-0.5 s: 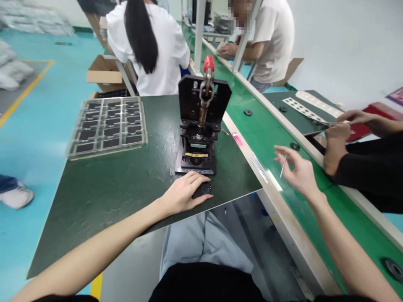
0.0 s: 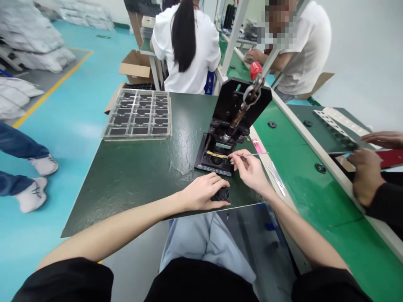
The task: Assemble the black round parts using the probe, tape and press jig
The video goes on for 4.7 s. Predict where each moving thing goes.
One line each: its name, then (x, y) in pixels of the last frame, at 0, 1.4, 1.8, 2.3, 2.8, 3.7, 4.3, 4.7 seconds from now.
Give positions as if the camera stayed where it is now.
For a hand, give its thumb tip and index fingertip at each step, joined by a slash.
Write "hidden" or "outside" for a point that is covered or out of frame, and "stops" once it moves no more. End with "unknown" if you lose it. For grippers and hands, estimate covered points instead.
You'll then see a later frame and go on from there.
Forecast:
thin metal probe: (251, 155) (234, 148) (232, 148) (233, 149) (253, 154) (239, 178) (230, 182) (248, 184)
black round part: (221, 194) (221, 193) (218, 185) (219, 189) stops
left hand: (229, 204)/(228, 188) (226, 203)/(227, 184) (221, 194)/(222, 179) (214, 191)/(226, 185) (218, 199)/(226, 183) (221, 199)/(221, 168) stops
right hand: (232, 155)/(229, 158) (219, 152)/(219, 157) (220, 152)/(220, 157) (221, 153)/(221, 160) (233, 158)/(231, 162) (225, 181)/(223, 188) (221, 183)/(220, 187) (254, 175)/(245, 164)

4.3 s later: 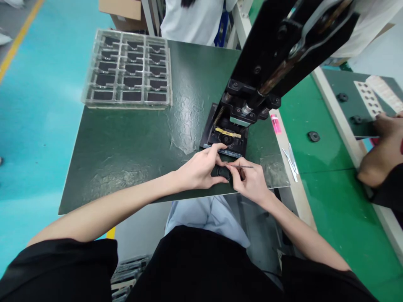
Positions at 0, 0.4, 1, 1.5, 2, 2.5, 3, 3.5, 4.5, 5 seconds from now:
thin metal probe: (239, 166) (264, 172) (236, 163) (234, 162) (239, 163) (233, 163) (356, 163) (321, 170) (283, 178) (293, 177)
black round part: (222, 173) (223, 173) (224, 171) (223, 171) (223, 171) (222, 172) (223, 171) (223, 138) (229, 139) (229, 139)
black round part: (314, 136) (314, 136) (314, 136) (314, 136) (314, 136) (314, 136) (326, 163) (331, 176) (268, 177) (263, 175)
left hand: (226, 183)/(227, 150) (227, 184)/(227, 151) (228, 185)/(226, 154) (228, 184)/(226, 153) (227, 183)/(226, 152) (226, 182)/(226, 152) (227, 184)/(223, 155) (227, 147)/(220, 124) outside unknown
right hand: (229, 166)/(227, 171) (273, 162)/(265, 148) (247, 164)/(232, 158) (234, 164)/(230, 159) (231, 163)/(226, 165) (227, 163)/(226, 171) (320, 157)/(301, 149) (321, 173)/(329, 177) (274, 172)/(263, 175) (289, 169)/(272, 171)

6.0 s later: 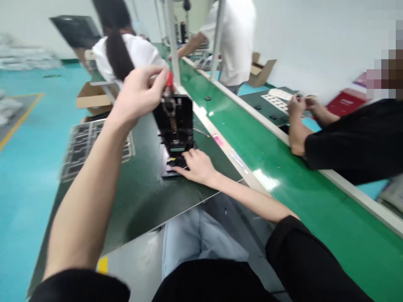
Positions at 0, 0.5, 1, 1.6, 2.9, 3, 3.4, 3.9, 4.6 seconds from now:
thin metal probe: hidden hidden (237, 180) hidden (188, 155) (188, 154) (186, 155) (186, 157) (199, 175)
black round part: (180, 163) (178, 158) (179, 159) (272, 134) (208, 149) stops
black round part: (213, 181) (213, 181) (215, 178) (217, 176) (191, 191) (188, 188) stops
left hand: (168, 74)/(171, 85) (173, 173)/(180, 173) (204, 197)/(211, 196) (214, 183)/(216, 173) (190, 195)/(197, 189) (189, 194)/(194, 188) (191, 193)/(189, 183) (195, 195)/(188, 181) (193, 195)/(184, 174)
right hand: (172, 169)/(184, 159) (172, 163)/(182, 159) (174, 161)/(182, 159) (268, 135)/(275, 136) (181, 156)/(180, 162) (180, 157)/(180, 161) (179, 159)/(181, 162) (180, 156)/(182, 160) (191, 180)/(190, 184)

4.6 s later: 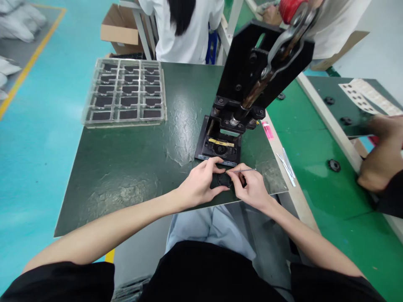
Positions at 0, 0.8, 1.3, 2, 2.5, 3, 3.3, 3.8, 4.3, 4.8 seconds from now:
thin metal probe: (243, 170) (294, 158) (241, 170) (239, 169) (232, 172) (315, 175) (331, 203) (327, 203) (322, 198) (320, 198)
red-handled press lever: (292, 9) (292, 9) (292, 9) (292, 9) (292, 9) (292, 9) (292, 9) (292, 9) (285, 4) outside
black round part: (222, 180) (223, 179) (224, 180) (224, 180) (223, 181) (223, 178) (224, 161) (223, 147) stops
left hand: (225, 188)/(223, 163) (227, 191)/(218, 166) (228, 191)/(220, 166) (228, 190)/(221, 166) (226, 189)/(220, 169) (228, 190)/(218, 169) (228, 170)/(218, 150) (219, 141)/(209, 129) unknown
right hand: (231, 172)/(228, 176) (258, 163)/(251, 162) (250, 173)/(239, 166) (238, 173)/(233, 162) (230, 173)/(227, 178) (280, 171)/(277, 171) (315, 196)/(306, 195) (315, 202)/(305, 201) (309, 197)/(302, 199) (308, 197)/(300, 197)

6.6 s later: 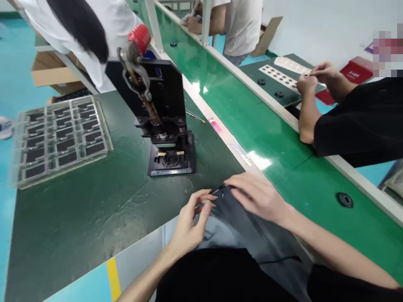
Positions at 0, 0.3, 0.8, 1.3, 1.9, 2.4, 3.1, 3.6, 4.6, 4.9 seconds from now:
thin metal probe: (218, 190) (241, 187) hidden hidden hidden hidden (246, 177) (267, 173) (178, 152) (195, 165)
black round part: (171, 159) (171, 159) (172, 166) (176, 168) (283, 122) (286, 111) (276, 118) stops
black round part: (227, 190) (176, 200) (168, 196) (169, 195) (168, 202) (170, 200) (176, 201) (185, 202) stops
left hand: (208, 206)/(212, 194) (179, 198)/(181, 191) (168, 197)/(163, 187) (173, 201)/(167, 186) (176, 207)/(169, 188) (178, 201)/(173, 189) (185, 204)/(175, 191) (190, 207)/(188, 191) (188, 209)/(183, 190) (188, 210)/(182, 193)
right hand: (234, 189)/(223, 187) (187, 188)/(180, 184) (167, 172)/(157, 161) (174, 175)/(167, 166) (273, 124)/(277, 116) (279, 109)/(283, 109) (253, 181)/(247, 180) (252, 175)/(251, 173) (172, 156)/(175, 160) (183, 172)/(188, 176)

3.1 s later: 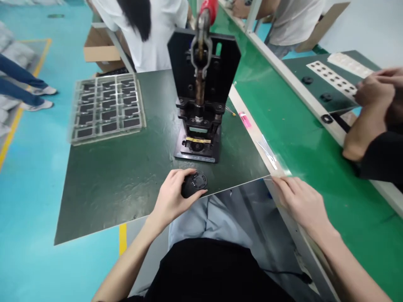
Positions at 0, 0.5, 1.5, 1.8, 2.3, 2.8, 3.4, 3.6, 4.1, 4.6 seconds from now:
thin metal probe: (269, 178) (303, 176) (206, 137) (223, 153) (208, 136) (222, 165) (215, 171) (214, 171) (207, 174) (220, 157)
black round part: (195, 184) (202, 187) stops
left hand: (203, 189)/(196, 174) (207, 192)/(208, 177) (205, 194)/(204, 175) stops
right hand: (278, 183)/(270, 180) (283, 176)/(282, 173) (199, 140)/(201, 145) (210, 157)/(212, 162) (201, 140)/(201, 145) (213, 168)/(217, 176) (208, 175)/(211, 182) (208, 175)/(210, 182) (207, 177)/(210, 186) (220, 172)/(218, 148)

